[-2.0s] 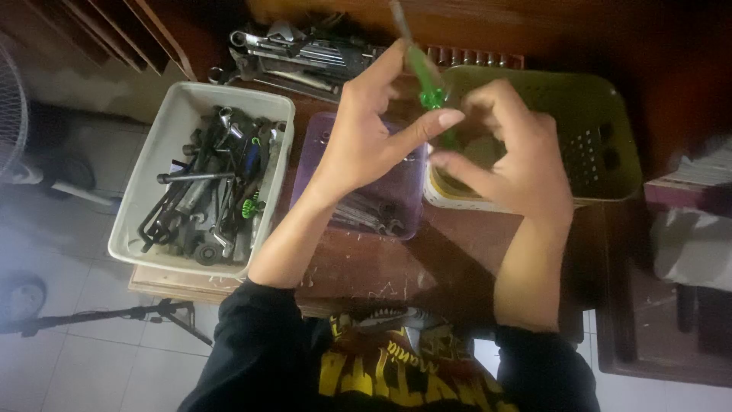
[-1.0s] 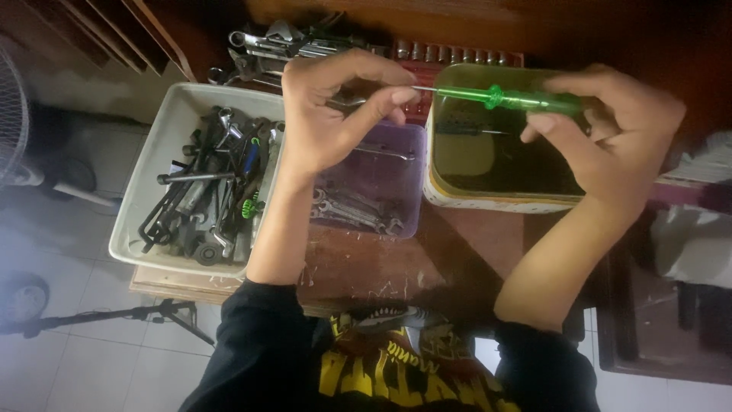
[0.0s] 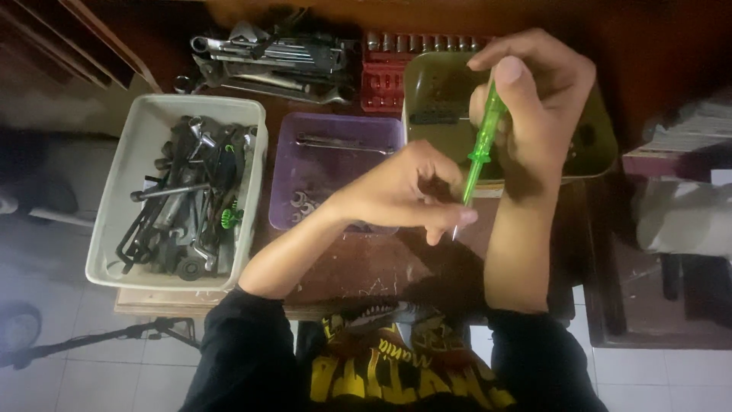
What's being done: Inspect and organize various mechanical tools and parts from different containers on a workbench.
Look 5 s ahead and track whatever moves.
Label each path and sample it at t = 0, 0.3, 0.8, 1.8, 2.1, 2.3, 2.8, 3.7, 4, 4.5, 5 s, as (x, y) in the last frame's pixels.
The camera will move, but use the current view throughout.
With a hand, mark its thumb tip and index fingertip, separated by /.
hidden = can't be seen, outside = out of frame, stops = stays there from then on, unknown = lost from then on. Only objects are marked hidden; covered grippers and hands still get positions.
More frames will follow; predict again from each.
translucent green tester screwdriver: (483, 147) (478, 145) (476, 131) (468, 126) (462, 109) (458, 107) (454, 102) (513, 74) (514, 76) (508, 69) (471, 73)
left hand: (469, 219)/(454, 225) (464, 165)/(473, 191) (467, 165)/(456, 167) (457, 160)/(463, 159) (454, 142)/(452, 138) (451, 140)/(446, 134) (445, 137)/(440, 125) (449, 168)/(453, 115) (449, 166)/(453, 114) (432, 129)/(425, 121) (382, 80)/(382, 68)
right hand: (509, 64)/(485, 76) (517, 65)/(485, 76) (498, 87)/(488, 48) (495, 92)/(478, 49) (490, 64)/(510, 32) (476, 67)/(499, 41) (457, 86)/(481, 42) (546, 41)/outside (545, 52)/outside (552, 51)/outside (521, 66)/(535, 59)

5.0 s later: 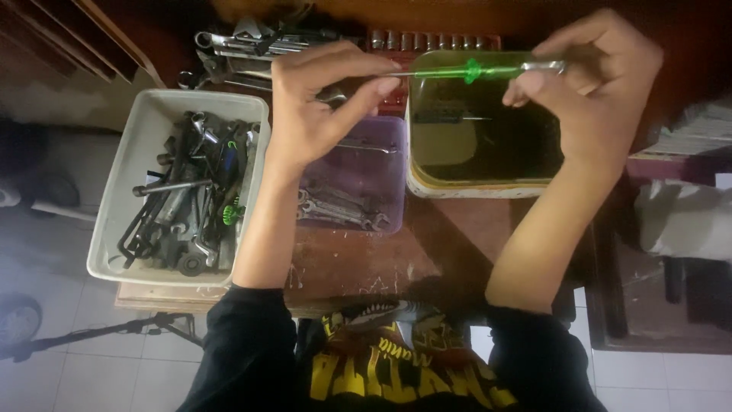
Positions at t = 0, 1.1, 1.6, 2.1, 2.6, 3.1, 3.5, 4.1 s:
translucent green tester screwdriver: (478, 72) (489, 111) (484, 103) (488, 93) (490, 98) (484, 100) (488, 107) (471, 84)
left hand: (390, 77)/(390, 65) (430, 160)/(431, 156) (459, 161)/(464, 163) (459, 157)/(459, 162) (460, 163)/(452, 164) (457, 170)/(446, 164) (457, 152)/(476, 145) (441, 120)/(440, 106)
right hand: (528, 66)/(542, 59) (537, 56)/(537, 52) (516, 65)/(487, 53) (533, 43)/(503, 25) (531, 50)/(511, 24) (526, 50)/(510, 20) (522, 61)/(501, 34) (522, 49)/(519, 18)

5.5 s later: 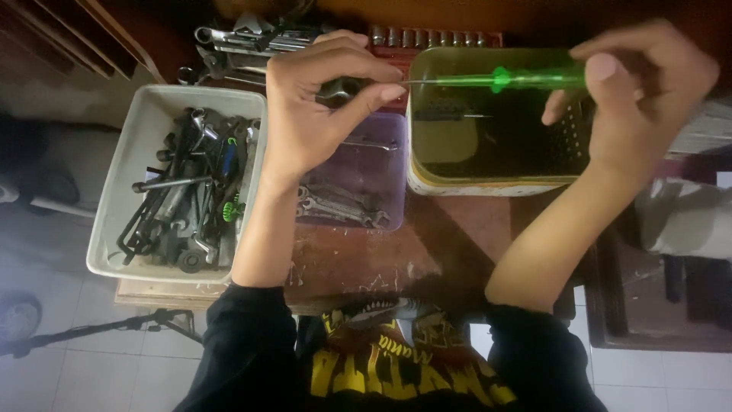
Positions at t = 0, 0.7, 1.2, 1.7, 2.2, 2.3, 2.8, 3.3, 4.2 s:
translucent green tester screwdriver: (507, 79) (512, 110) (499, 115) (479, 108) (468, 104) (466, 101) (490, 105) (479, 145) (452, 157)
left hand: (400, 92)/(390, 76) (413, 158)/(416, 135) (386, 146)/(404, 139) (367, 110)/(385, 118) (361, 91)/(382, 107) (361, 83)/(387, 89) (427, 105)/(425, 72) (467, 172)/(468, 156) (434, 143)/(433, 107)
right hand: (603, 65)/(583, 61) (592, 81)/(575, 80) (587, 82)/(570, 90) (542, 110)/(553, 76) (511, 125)/(536, 91) (510, 123)/(537, 92) (540, 82)/(561, 56) (494, 129)/(506, 79) (459, 179)/(457, 153)

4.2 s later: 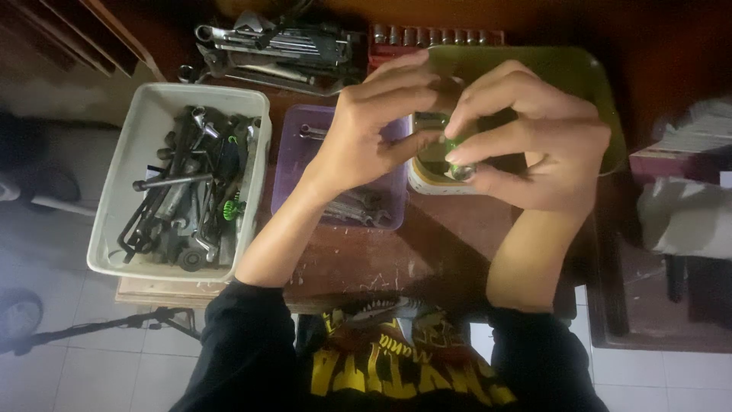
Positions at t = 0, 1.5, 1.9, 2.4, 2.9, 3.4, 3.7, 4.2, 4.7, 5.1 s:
translucent green tester screwdriver: (454, 154) (441, 126) (480, 112) (483, 90) (480, 108) (480, 125) (464, 114) (472, 102) (472, 99) (470, 82)
left hand: (436, 141)/(436, 103) (436, 121)/(438, 146) (439, 153)/(452, 103) (406, 96)/(405, 77) (425, 130)/(422, 109) (473, 183)/(488, 186) (461, 171)/(486, 174) (456, 149)/(473, 144) (460, 151)/(447, 139) (449, 117)/(434, 108)
right hand: (461, 177)/(459, 150) (485, 109)/(499, 42) (519, 86)/(533, 66) (540, 104)/(558, 86) (551, 83)/(552, 70) (509, 84)/(498, 40) (484, 75)/(465, 27) (511, 56)/(499, 11) (509, 61)/(501, 10) (510, 57)/(514, 8)

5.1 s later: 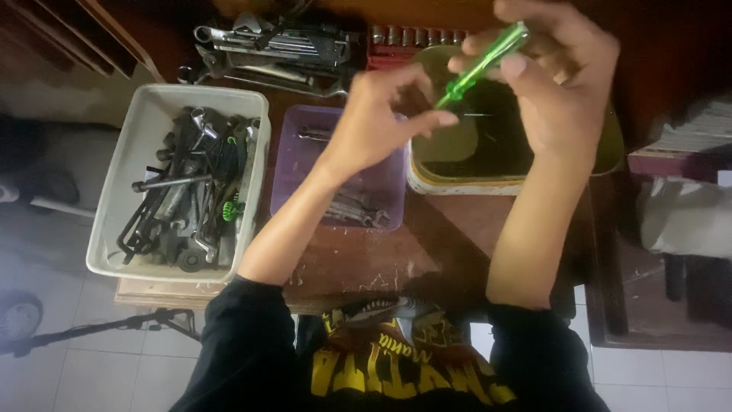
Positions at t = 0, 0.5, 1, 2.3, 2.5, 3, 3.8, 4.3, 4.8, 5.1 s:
translucent green tester screwdriver: (467, 82) (436, 79) (415, 123) (413, 105) (415, 117) (415, 110) (412, 116) (451, 84) (461, 126) (468, 120)
left hand: (446, 117)/(431, 108) (410, 80)/(407, 68) (411, 99)/(416, 92) (402, 92)/(412, 87) (406, 101)/(395, 95) (405, 97)/(415, 86) (410, 95)/(400, 93) (408, 99)/(405, 88) (457, 173)/(458, 177) (454, 169)/(450, 174)
right hand: (506, 56)/(509, 8) (491, 75)/(499, 57) (430, 157)/(428, 136) (428, 141)/(419, 133) (424, 148)/(414, 141) (428, 140)/(418, 134) (426, 145)/(419, 137) (480, 81)/(488, 60) (473, 91)/(482, 80) (490, 82)/(499, 83)

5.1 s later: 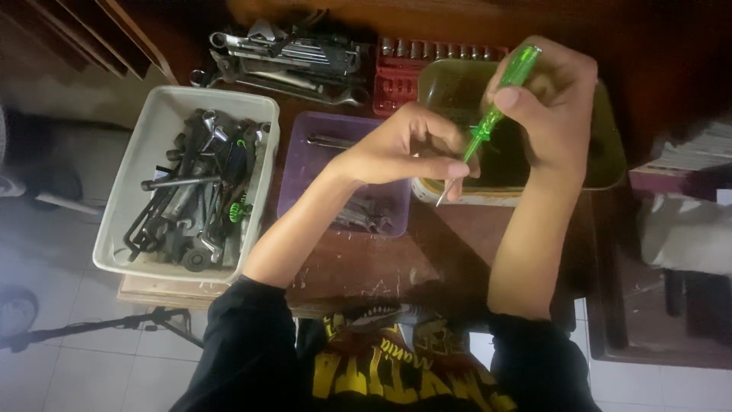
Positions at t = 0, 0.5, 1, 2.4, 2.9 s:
translucent green tester screwdriver: (486, 124) (487, 107) (469, 99) (503, 138) (488, 139)
left hand: (462, 175)/(458, 179) (453, 143)/(444, 143) (442, 103)/(431, 87) (417, 92)/(407, 89) (425, 106)/(416, 100)
right hand: (499, 92)/(506, 93) (514, 86)/(518, 78) (497, 117)/(502, 95) (528, 132)/(524, 127) (535, 105)/(530, 102)

